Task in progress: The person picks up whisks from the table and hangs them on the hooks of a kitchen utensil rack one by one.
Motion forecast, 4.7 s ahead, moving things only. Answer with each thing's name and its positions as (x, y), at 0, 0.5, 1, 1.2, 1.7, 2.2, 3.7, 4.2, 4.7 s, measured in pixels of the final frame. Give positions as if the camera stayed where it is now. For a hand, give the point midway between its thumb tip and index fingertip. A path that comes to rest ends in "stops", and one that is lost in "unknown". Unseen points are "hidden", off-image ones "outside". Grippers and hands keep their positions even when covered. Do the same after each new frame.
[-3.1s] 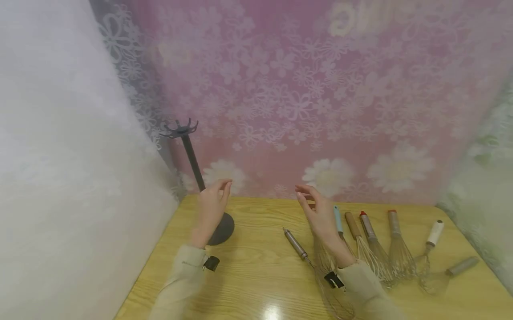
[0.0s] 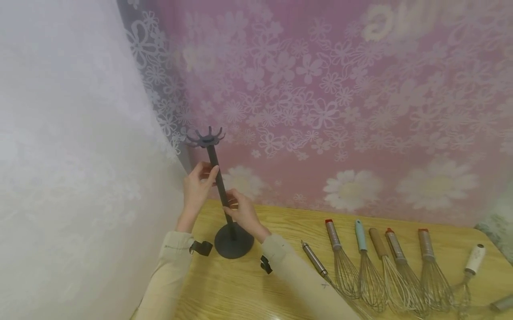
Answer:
black utensil rack with hooks: (222, 194) (224, 195) (230, 196) (232, 196) (235, 196) (241, 197) (263, 199) (269, 200) (274, 201)
left hand: (223, 168) (225, 168) (231, 169) (233, 169) (236, 168) (243, 168) (267, 170) (273, 171) (279, 171)
right hand: (229, 201) (230, 202) (236, 202) (236, 202) (239, 203) (245, 204) (267, 205) (272, 207) (277, 208)

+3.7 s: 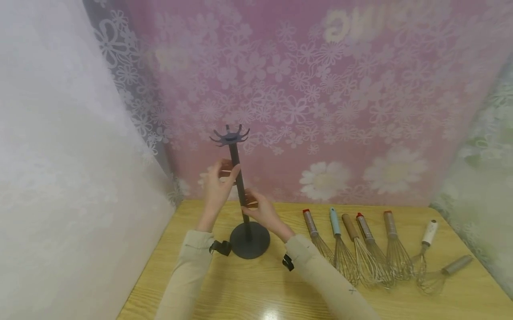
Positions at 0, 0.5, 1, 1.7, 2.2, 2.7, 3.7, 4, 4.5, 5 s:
black utensil rack with hooks: (241, 193) (247, 194) (252, 194) (262, 194) (268, 194) (273, 194) (283, 194) (285, 194) (290, 195) (291, 195)
long all-steel whisk: (290, 246) (290, 246) (290, 246) (290, 246) (290, 246) (321, 273) stops
left hand: (244, 165) (249, 166) (255, 166) (267, 166) (273, 166) (278, 166) (290, 166) (293, 166) (298, 167) (299, 168)
right hand: (246, 199) (251, 201) (256, 201) (266, 201) (271, 201) (276, 202) (286, 202) (289, 201) (293, 202) (294, 204)

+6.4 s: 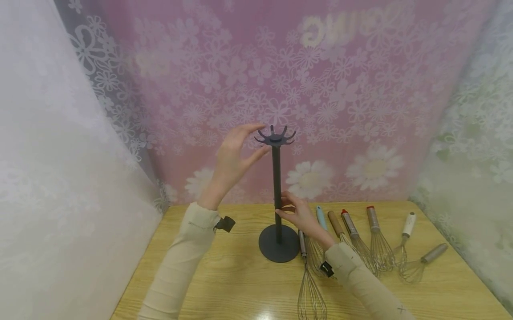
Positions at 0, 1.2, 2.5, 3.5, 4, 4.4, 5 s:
steel whisk with red cap: (313, 249) (313, 249) (313, 249) (313, 249) (300, 233) (298, 230) (301, 224)
left hand: (273, 138) (288, 144) stops
right hand: (280, 204) (281, 205) (303, 198) (309, 220) (307, 224) (307, 223) (306, 210)

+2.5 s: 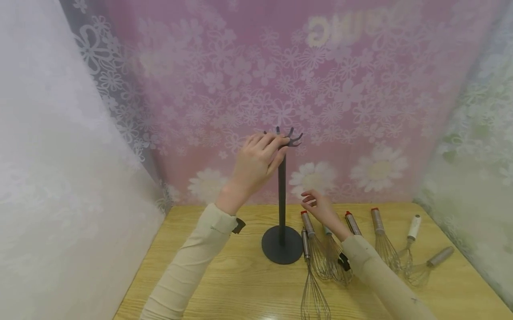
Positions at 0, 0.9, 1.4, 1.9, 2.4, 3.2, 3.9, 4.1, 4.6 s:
steel whisk with red cap: (313, 239) (313, 239) (308, 237) (306, 234) (309, 228) (308, 221) (309, 216) (309, 212) (306, 209)
right hand: (306, 199) (312, 221) (310, 226) (311, 224) (310, 211) (313, 202) (315, 198) (315, 195) (317, 192)

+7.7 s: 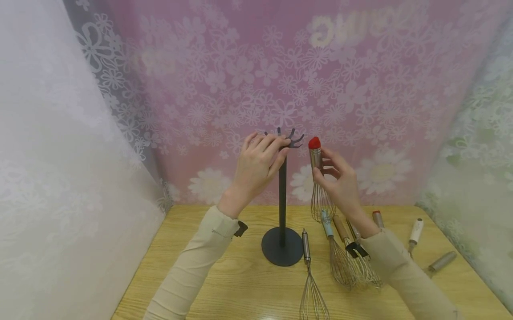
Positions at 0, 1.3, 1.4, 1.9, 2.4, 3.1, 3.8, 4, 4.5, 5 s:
steel whisk with red cap: (318, 177) (327, 169) (326, 169) (318, 173) (309, 175) (298, 175) stops
right hand: (321, 159) (318, 151) (317, 152) (312, 155) (308, 157) (302, 158) (301, 159) (302, 160) (304, 158) (312, 159)

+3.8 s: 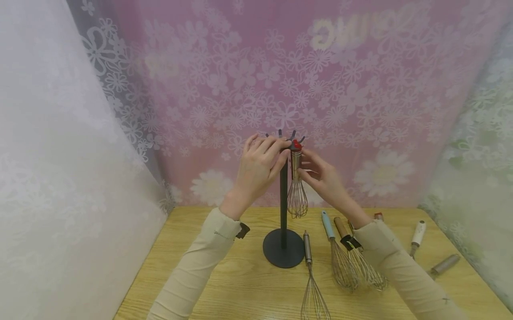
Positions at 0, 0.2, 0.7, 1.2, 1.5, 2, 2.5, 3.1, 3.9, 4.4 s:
right hand: (302, 161) (303, 161) (305, 160) (313, 161) (321, 164) (328, 185) (315, 206) (309, 221) (311, 235) (311, 239)

